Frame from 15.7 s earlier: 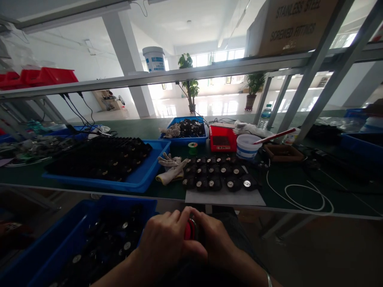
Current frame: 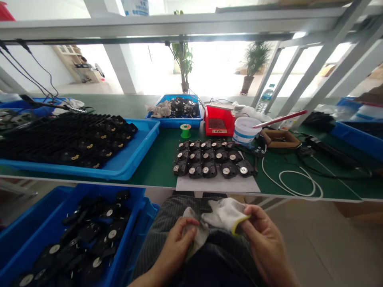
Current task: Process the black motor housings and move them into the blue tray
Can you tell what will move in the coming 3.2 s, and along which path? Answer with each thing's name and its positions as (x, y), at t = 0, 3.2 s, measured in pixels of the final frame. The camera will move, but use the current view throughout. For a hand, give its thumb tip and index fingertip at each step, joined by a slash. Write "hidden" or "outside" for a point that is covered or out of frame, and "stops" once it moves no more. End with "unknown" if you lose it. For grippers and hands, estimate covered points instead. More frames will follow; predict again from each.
white work glove with yellow cuff: (195, 231) (189, 221)
left hand: (195, 229)/(198, 229) (181, 192)/(184, 196)
right hand: (239, 214)/(244, 215) (202, 206)/(204, 201)

